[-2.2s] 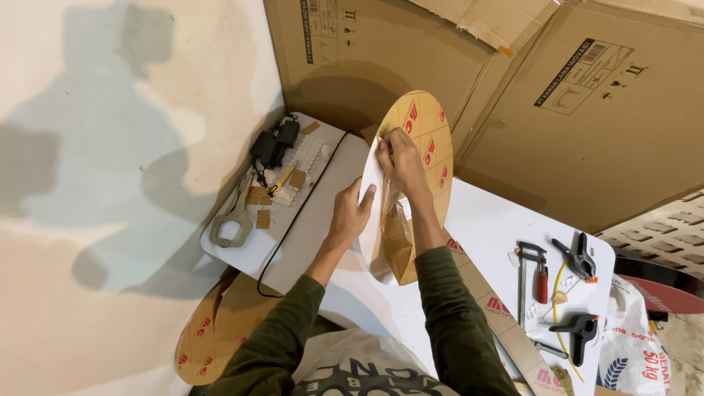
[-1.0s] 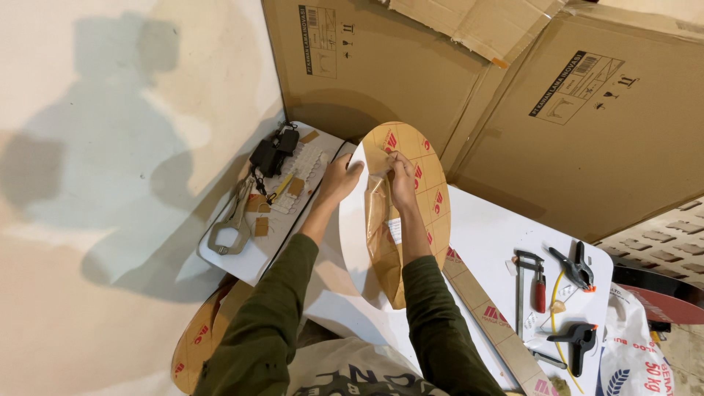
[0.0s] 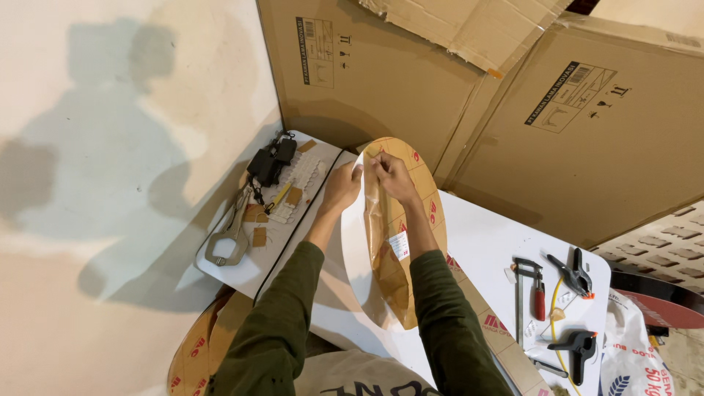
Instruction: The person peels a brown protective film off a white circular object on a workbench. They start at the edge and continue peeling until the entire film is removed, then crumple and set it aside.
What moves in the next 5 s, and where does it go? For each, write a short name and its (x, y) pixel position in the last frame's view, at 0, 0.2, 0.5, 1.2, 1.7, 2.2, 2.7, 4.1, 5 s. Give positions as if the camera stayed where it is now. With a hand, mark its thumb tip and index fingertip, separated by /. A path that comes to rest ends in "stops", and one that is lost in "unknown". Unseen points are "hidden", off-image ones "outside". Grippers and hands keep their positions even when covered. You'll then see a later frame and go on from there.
white circular panel: (394, 233) (392, 235) (391, 236) (398, 229) (394, 231) (395, 229) (395, 228) (394, 214) (395, 209)
brown protective film with red logos: (405, 231) (404, 233) (404, 234) (409, 225) (407, 225) (408, 221) (407, 220) (401, 210) (403, 199)
left hand: (362, 165)/(360, 175) (359, 169)/(361, 182) (357, 170)/(357, 180) (364, 183)/(364, 195) (362, 175)/(364, 185) (362, 173)/(365, 182) (368, 178)/(366, 192) (369, 184)/(360, 196) (379, 148)/(374, 151)
right hand: (372, 161)/(372, 170) (376, 165)/(378, 176) (378, 170)/(377, 179) (361, 171)/(370, 172) (365, 170)/(364, 180) (394, 176)/(393, 181) (381, 164)/(381, 169) (372, 157)/(380, 156) (382, 157)/(385, 169)

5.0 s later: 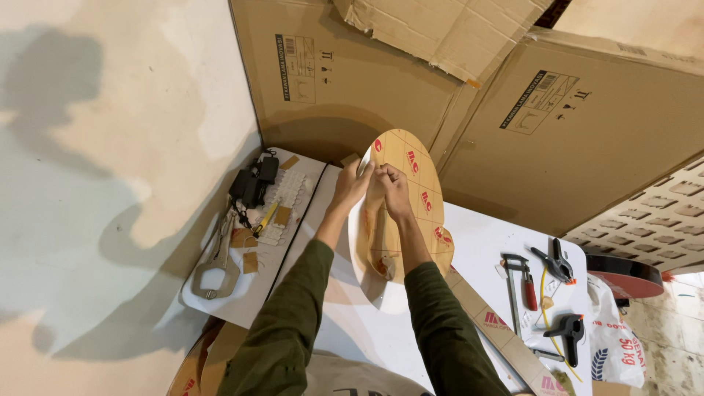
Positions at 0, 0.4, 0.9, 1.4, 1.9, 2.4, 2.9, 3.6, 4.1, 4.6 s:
brown protective film with red logos: (403, 211) (405, 215) (409, 217) (404, 221) (402, 221) (407, 222) (406, 223) (407, 226) (403, 225) (408, 230)
left hand: (377, 164)/(368, 166) (364, 172)/(367, 169) (368, 193)/(373, 192) (375, 165)/(364, 165) (366, 170)/(363, 166) (371, 183)/(372, 183) (372, 185)/(373, 181) (377, 193)/(379, 184) (370, 189)/(371, 182) (371, 200)/(372, 197)
right hand: (377, 171)/(381, 183) (388, 183)/(391, 190) (360, 161)/(380, 171) (366, 170)/(370, 180) (379, 172)/(384, 184) (365, 173)/(377, 172) (374, 167)/(377, 160) (377, 169)/(383, 167) (382, 170)/(379, 174) (375, 172)/(379, 181)

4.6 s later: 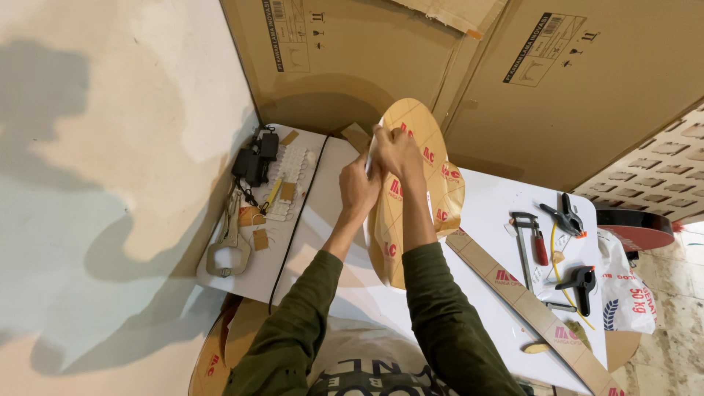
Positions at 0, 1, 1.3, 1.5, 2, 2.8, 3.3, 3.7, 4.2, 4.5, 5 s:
white circular panel: (408, 196) (404, 195) (403, 193) (403, 193) (401, 208) (402, 186) (401, 190) (408, 196) (404, 198) stops
left hand: (375, 163)/(376, 160) (376, 139)/(372, 143) (368, 142)/(369, 146) (369, 139)/(368, 144) (375, 150)/(368, 143) (374, 146)/(371, 156) (374, 150)/(371, 159) (377, 163)/(375, 166) (362, 165)/(365, 162) (363, 159)/(365, 153) (364, 136)/(364, 141)
right hand: (377, 134)/(382, 145) (399, 149)/(390, 159) (409, 156)/(399, 158) (414, 159)/(407, 164) (384, 142)/(392, 146) (373, 133)/(375, 123) (375, 131)/(379, 124) (367, 136)/(381, 136) (372, 137)/(371, 140) (370, 135)/(372, 144) (386, 140)/(377, 152)

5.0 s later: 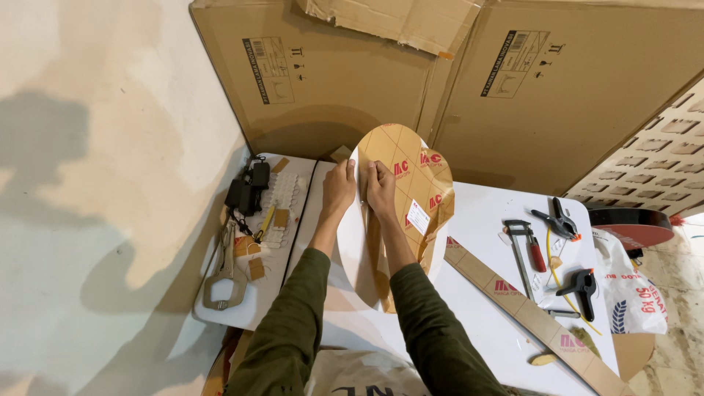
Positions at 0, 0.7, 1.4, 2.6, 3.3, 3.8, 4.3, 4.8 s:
left hand: (350, 160)/(351, 164) (353, 166)/(346, 163) (353, 173)/(354, 173) (356, 178)/(354, 175) (357, 180)/(354, 175) (362, 182)/(356, 178) (364, 188)/(359, 183) (363, 180)/(351, 168)
right hand: (372, 162)/(365, 175) (372, 172)/(371, 186) (348, 165)/(353, 165) (359, 158)/(359, 149) (361, 156)/(360, 153) (364, 153)/(370, 152) (364, 152)/(366, 159) (378, 153)/(372, 168)

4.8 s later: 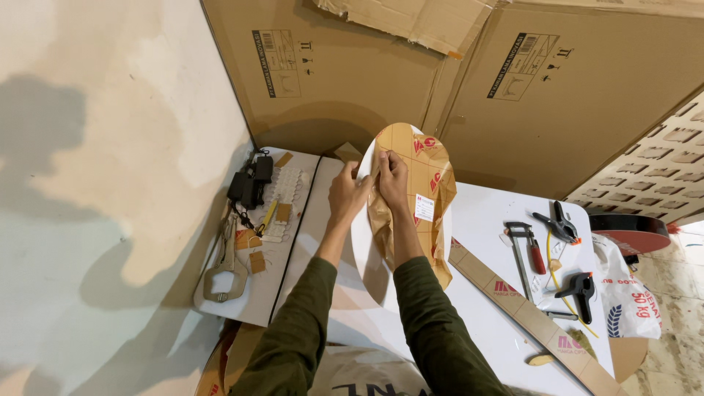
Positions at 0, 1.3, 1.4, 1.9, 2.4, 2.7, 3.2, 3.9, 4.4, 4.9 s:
white circular panel: (400, 215) (408, 211) (411, 207) (408, 211) (407, 214) (407, 217) (408, 222) (408, 227) stops
brown protective film with red logos: (411, 204) (417, 198) (419, 195) (415, 200) (417, 203) (420, 205) (419, 217) (418, 220) (415, 226) (414, 226)
left hand: (369, 176)/(357, 164) (373, 184)/(369, 198) (373, 186)/(371, 203) (365, 163)/(362, 164) (362, 170)/(360, 170) (371, 167)/(366, 174) (365, 189)/(358, 211) stops
right hand: (385, 150)/(378, 165) (372, 158)/(377, 161) (372, 162)/(376, 164) (374, 165)/(372, 174) (382, 176)/(384, 185) (381, 179)/(384, 186) (365, 177)/(368, 174) (383, 180)/(383, 187) (355, 178)/(371, 180) (384, 181)/(384, 192)

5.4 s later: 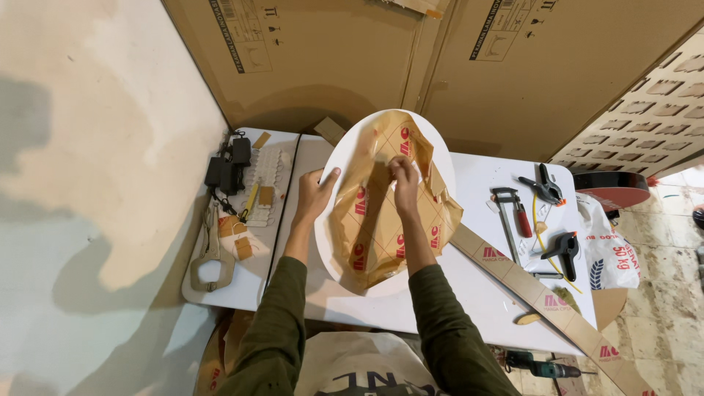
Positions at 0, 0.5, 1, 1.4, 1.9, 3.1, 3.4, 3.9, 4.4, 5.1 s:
white circular panel: (385, 204) (388, 199) (383, 198) (389, 197) (381, 192) (384, 192) (381, 201) (389, 200) (393, 186) (381, 209)
brown protective film with red logos: (392, 204) (390, 205) (385, 208) (391, 214) (388, 212) (387, 208) (391, 214) (397, 214) (410, 194) (400, 210)
left hand: (339, 169)/(326, 193) (343, 165)/(333, 188) (357, 145)/(345, 159) (354, 139)/(341, 152) (349, 140)/(337, 153) (335, 154)/(327, 172) (332, 155)/(323, 168) (337, 161)/(329, 176) (341, 223)/(349, 233) (333, 177)/(331, 192)
right hand: (388, 164)/(385, 171) (369, 164)/(372, 155) (363, 168)/(361, 157) (369, 171)/(368, 162) (372, 174)/(364, 171) (354, 170)/(349, 160) (368, 183)/(362, 183) (382, 199)/(379, 197) (361, 148)/(380, 144) (352, 172)/(361, 172)

